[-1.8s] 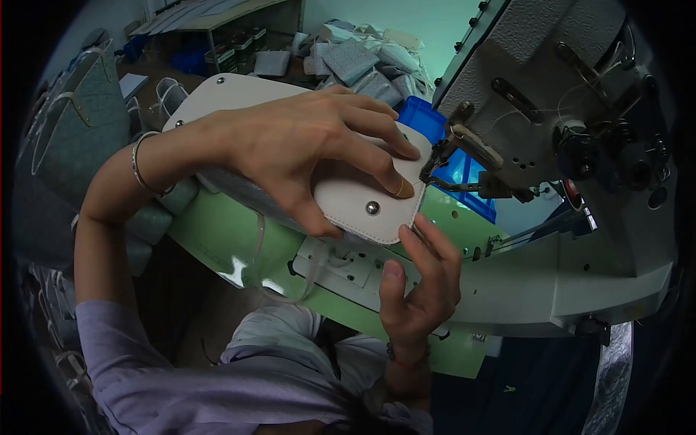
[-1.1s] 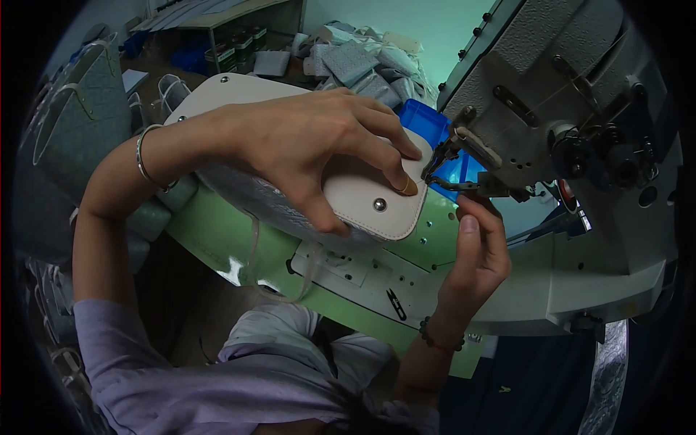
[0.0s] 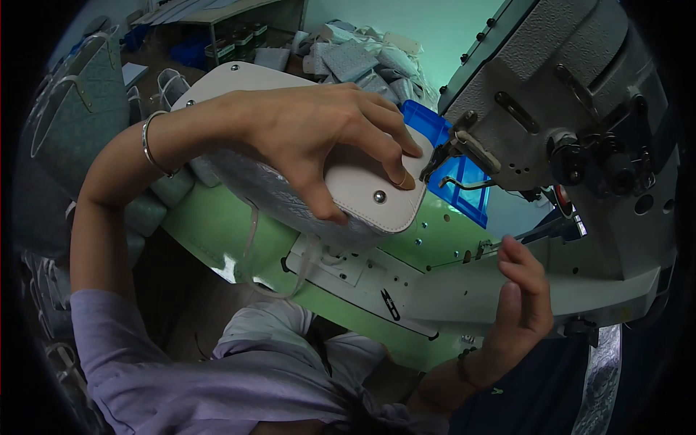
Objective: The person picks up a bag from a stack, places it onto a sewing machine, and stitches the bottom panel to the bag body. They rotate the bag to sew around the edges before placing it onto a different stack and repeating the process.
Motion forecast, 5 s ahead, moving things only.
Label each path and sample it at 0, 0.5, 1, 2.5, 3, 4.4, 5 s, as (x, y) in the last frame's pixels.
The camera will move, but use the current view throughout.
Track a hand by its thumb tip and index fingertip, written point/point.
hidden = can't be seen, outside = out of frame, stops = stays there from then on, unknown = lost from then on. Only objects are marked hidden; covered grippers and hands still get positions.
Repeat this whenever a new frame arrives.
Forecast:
silver patterned tote bag with white base: (307, 172) (308, 174) (307, 165) (327, 218) (277, 247) hidden hidden
silver patterned tote bag with white base: (80, 111) (80, 111) (80, 111) (80, 111) (80, 111) (80, 111) (57, 172)
black thread snips: (389, 303) (389, 303) (389, 303) (383, 312) hidden (351, 295) (391, 321)
left hand: (334, 205)/(398, 180) (334, 202)/(398, 173) (334, 200)/(398, 173) (384, 250)/(401, 114) (253, 287)/(262, 183) unknown
right hand: (505, 284)/(502, 265) (646, 348)/(659, 317) (640, 313)/(645, 302) (384, 320)/(391, 316) (395, 328)/(402, 321) (356, 280)/(363, 260) (382, 319)/(390, 312)

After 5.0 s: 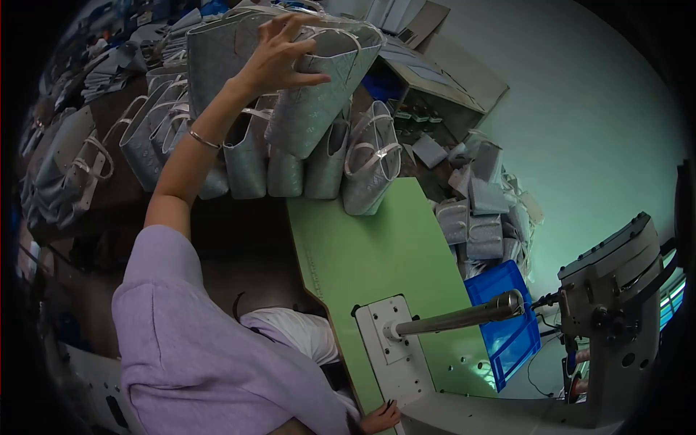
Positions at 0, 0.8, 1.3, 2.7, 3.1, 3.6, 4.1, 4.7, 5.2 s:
silver patterned tote bag with white base: (315, 92) (334, 311) (367, 303) (451, 300) (438, 281) (451, 268) (455, 262) (461, 260) (461, 260)
left hand: (330, 62)/(317, 43) (408, 305)/(392, 286) (311, 269)/(364, 219) (457, 308)/(519, 296) (467, 306)/(532, 294) (478, 286)/(530, 294) (474, 284)/(531, 295) (477, 284)/(528, 295) (482, 281)/(528, 291)
right hand: (382, 402)/(391, 402) (355, 294)/(447, 265) (444, 296)/(438, 283) (520, 319)/(521, 313) (515, 341)/(512, 337) (523, 306)/(534, 295) (540, 316)/(543, 306) (504, 319)/(520, 307) (506, 314)/(518, 305)

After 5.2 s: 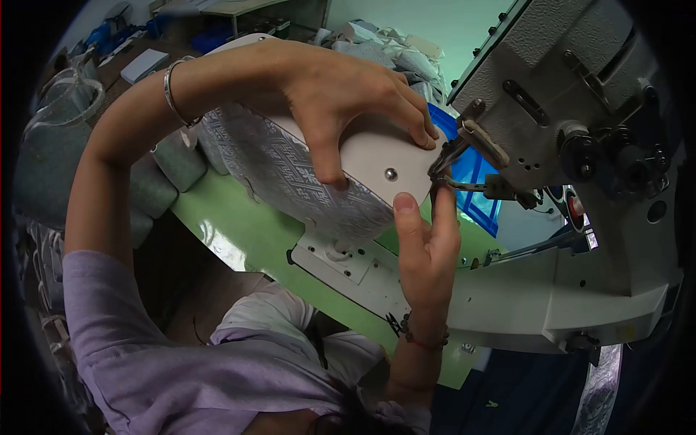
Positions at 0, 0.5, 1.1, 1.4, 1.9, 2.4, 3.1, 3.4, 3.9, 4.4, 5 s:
silver patterned tote bag with white base: (324, 150) (325, 156) (316, 177) (303, 189) (288, 234) (302, 269) (301, 265) (306, 253) (320, 229) (332, 205) (351, 179)
left hand: (331, 174)/(422, 142) (344, 166)/(423, 135) (350, 171)/(413, 129) (345, 185)/(404, 121) (350, 216)/(364, 118) (267, 255)/(304, 145) (243, 368)/(212, 297) (250, 367)/(216, 291) (260, 348)/(230, 259) (275, 317)/(258, 219) (299, 281)/(290, 183)
right hand: (397, 198)/(422, 168) (400, 173)/(428, 150) (394, 158)/(404, 150) (399, 161)/(399, 155) (406, 174)/(407, 138) (400, 221)/(423, 171) (408, 223)/(427, 173) (401, 228)/(427, 176) (427, 237)/(424, 181) (412, 235)/(427, 179) (400, 235)/(427, 178)

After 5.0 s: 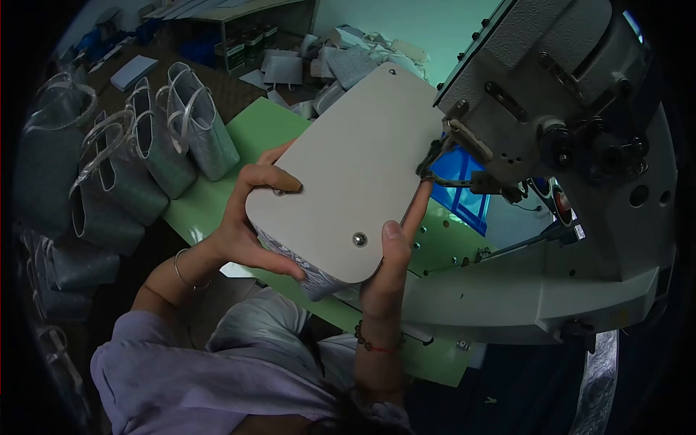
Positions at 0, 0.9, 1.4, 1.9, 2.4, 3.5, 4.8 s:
silver patterned tote bag with white base: (348, 179) (367, 151) (373, 145) (366, 154) (349, 154) (321, 177) (313, 171)
left hand: (299, 280)/(290, 184) (329, 224)/(329, 129) (346, 197)/(348, 111) (359, 207)/(340, 125) (365, 226)/(327, 148) (286, 187)/(378, 173) (313, 158)/(399, 127)
right hand: (396, 231)/(418, 177) (380, 193)/(409, 152) (374, 159)/(404, 142) (380, 157)/(400, 136) (382, 165)/(390, 127) (377, 225)/(410, 154) (376, 159)/(411, 134)

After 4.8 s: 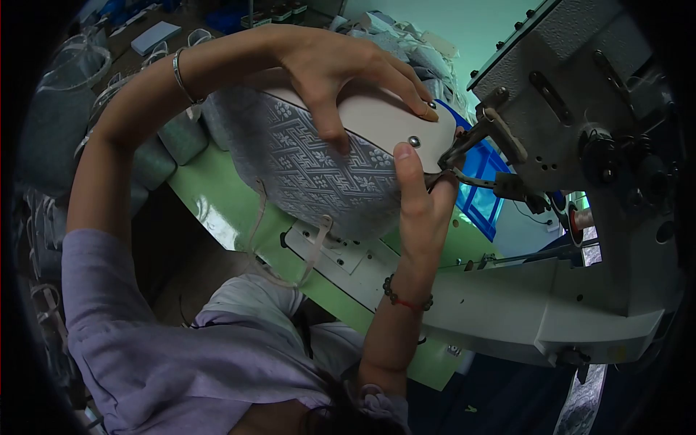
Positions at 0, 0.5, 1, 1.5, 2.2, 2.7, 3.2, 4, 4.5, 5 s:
silver patterned tote bag with white base: (326, 150) (310, 168) (291, 236) (297, 257) (299, 250) (316, 227) (334, 199) (359, 165) (374, 151) (389, 139)
left hand: (328, 136)/(426, 115) (328, 168)/(412, 110) (348, 225)/(393, 115) (175, 320)/(254, 181) (217, 358)/(197, 271) (237, 347)/(213, 247) (259, 316)/(243, 212) (298, 267)/(297, 162) (324, 233)/(330, 132) (353, 197)/(356, 105)
right hand: (398, 145)/(437, 125) (403, 147)/(429, 117) (416, 178)/(425, 126) (414, 204)/(439, 161) (409, 217)/(441, 169) (408, 217)/(441, 172) (401, 224)/(442, 173) (356, 249)/(441, 180) (359, 210)/(441, 172) (373, 165)/(448, 148)

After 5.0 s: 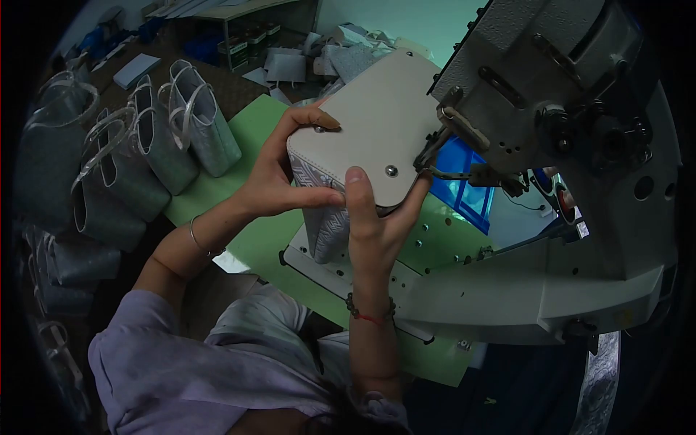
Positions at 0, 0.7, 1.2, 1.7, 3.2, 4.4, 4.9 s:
silver patterned tote bag with white base: (364, 147) (366, 145) (358, 151) (337, 153) (323, 158) (313, 150) (314, 149)
left hand: (338, 205)/(331, 120) (357, 173)/(347, 106) (366, 186)/(339, 119) (369, 241)/(323, 158) (299, 193)/(400, 162) (302, 205)/(384, 185) (303, 204)/(384, 183)
right hand: (351, 173)/(422, 148) (364, 142)/(409, 124) (368, 149)/(399, 123) (384, 170)/(387, 126) (374, 231)/(404, 198) (353, 236)/(346, 217) (362, 237)/(365, 219)

